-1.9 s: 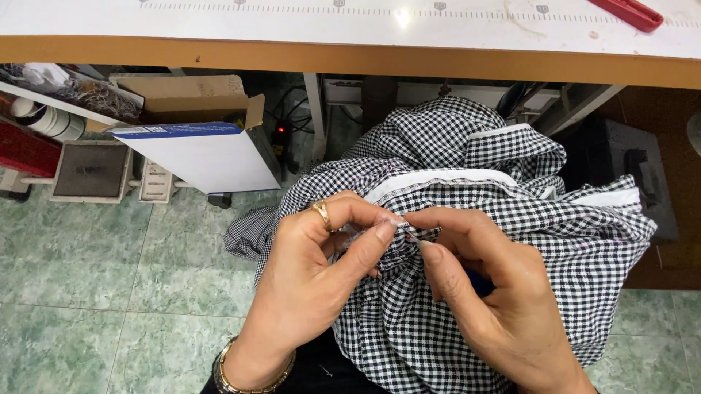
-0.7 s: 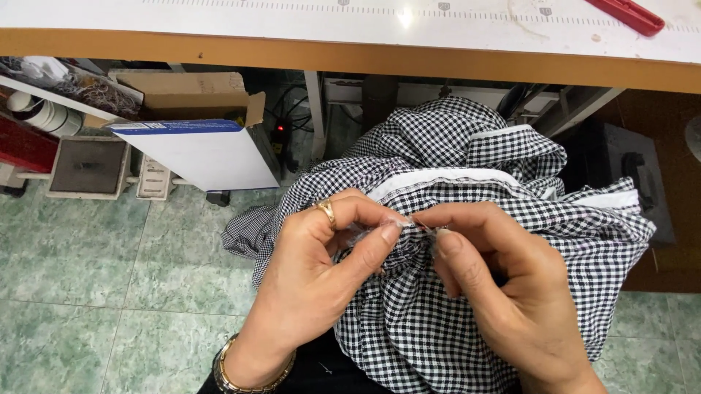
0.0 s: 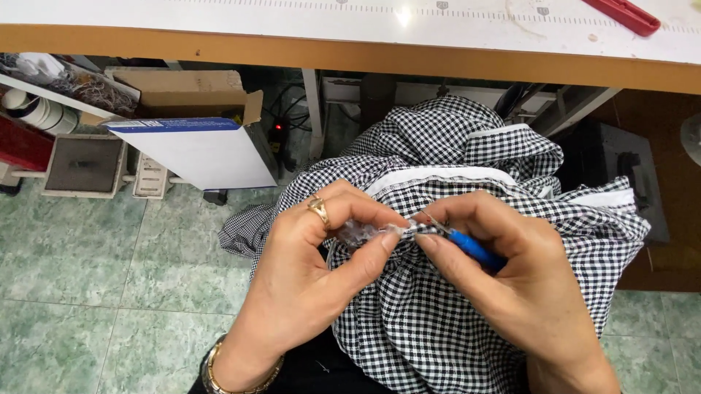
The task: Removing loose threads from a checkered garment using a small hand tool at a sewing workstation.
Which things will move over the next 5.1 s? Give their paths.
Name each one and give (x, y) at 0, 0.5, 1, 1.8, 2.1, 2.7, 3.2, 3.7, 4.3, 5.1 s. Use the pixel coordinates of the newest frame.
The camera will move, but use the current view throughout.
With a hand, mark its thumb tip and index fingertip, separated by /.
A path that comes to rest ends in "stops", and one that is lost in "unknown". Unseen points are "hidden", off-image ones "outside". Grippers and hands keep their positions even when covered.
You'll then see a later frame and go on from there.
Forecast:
blue-handled seam ripper: (467, 244) (465, 245) (464, 214) (496, 196) (500, 215) (501, 202) (512, 185) (544, 210) (491, 254) (496, 250)
tuft of pale loose threads: (359, 232) (380, 211) (423, 196) (453, 222) (432, 214) (437, 212) (453, 202) (467, 215) (452, 248) (439, 238)
left hand: (393, 233)/(402, 234) (403, 193)/(407, 197) (405, 187)/(437, 164) (405, 231)/(405, 227) (413, 230)/(417, 222) (420, 238)/(413, 228) (435, 233)/(417, 235) (402, 230)/(400, 227) (392, 211)/(393, 245) (383, 219)/(393, 244)
right hand: (422, 242)/(422, 227) (420, 245)/(426, 239) (414, 211)/(427, 227) (477, 198)/(478, 191) (447, 206)/(449, 204) (461, 204)/(458, 201) (472, 188)/(469, 195) (498, 206)/(505, 211) (439, 264)/(436, 240) (448, 248)/(459, 254)

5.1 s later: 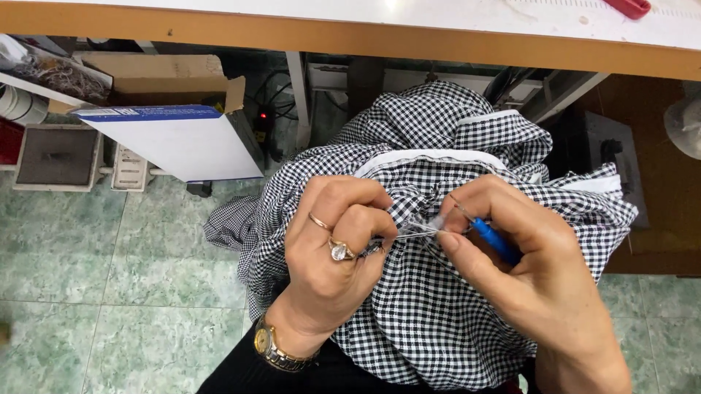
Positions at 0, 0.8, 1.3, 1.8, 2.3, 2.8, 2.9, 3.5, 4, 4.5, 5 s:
black-and-white checkered garment: (416, 236) (416, 240) (415, 240) (436, 233) (441, 232) (445, 231) (445, 230) (448, 230) (445, 231) stops
blue-handled seam ripper: (490, 236) (497, 232) (498, 234) hidden hidden hidden hidden hidden hidden hidden (538, 238)
tuft of pale loose threads: (432, 225) (444, 241) (445, 243) (458, 246) (456, 245) (455, 241) (456, 241) (451, 238) (456, 225) (472, 226) (470, 215)
left hand: (374, 207)/(384, 233) (388, 205)/(389, 241) (390, 215)/(388, 238) (435, 209)/(437, 221) (440, 212)/(434, 226) (447, 216)/(437, 226) (444, 218)/(437, 226) (451, 222)/(441, 231) (446, 229)/(451, 234) (438, 211)/(436, 229) (416, 206)/(419, 227)
right hand: (441, 235)/(452, 242) (448, 226)/(451, 236) (453, 228)/(449, 236) (477, 244)/(461, 213) (471, 245)/(458, 208) (473, 241)/(458, 210) (472, 240)/(460, 212) (467, 236)/(469, 199) (464, 233)/(452, 202) (507, 208)/(487, 208) (484, 225)/(485, 226)

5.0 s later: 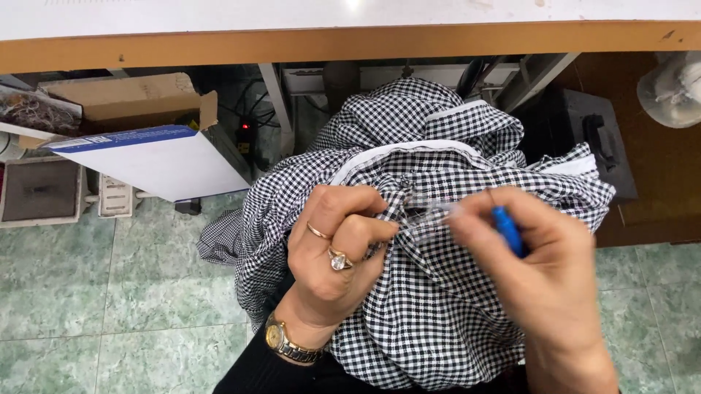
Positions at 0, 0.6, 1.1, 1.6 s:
black-and-white checkered garment: (407, 232) (400, 245) (465, 248) (463, 252)
blue-handled seam ripper: (505, 227) (592, 188) (675, 161) (639, 154)
tuft of pale loose threads: (438, 210) (526, 176) (607, 160) (563, 137)
left hand: (380, 208)/(384, 229) (385, 208)/(373, 201) (364, 191)/(369, 160) (523, 171)/(500, 178)
right hand: (452, 219)/(454, 219) (580, 176)/(552, 180) (637, 143)/(604, 157) (580, 134)/(563, 150)

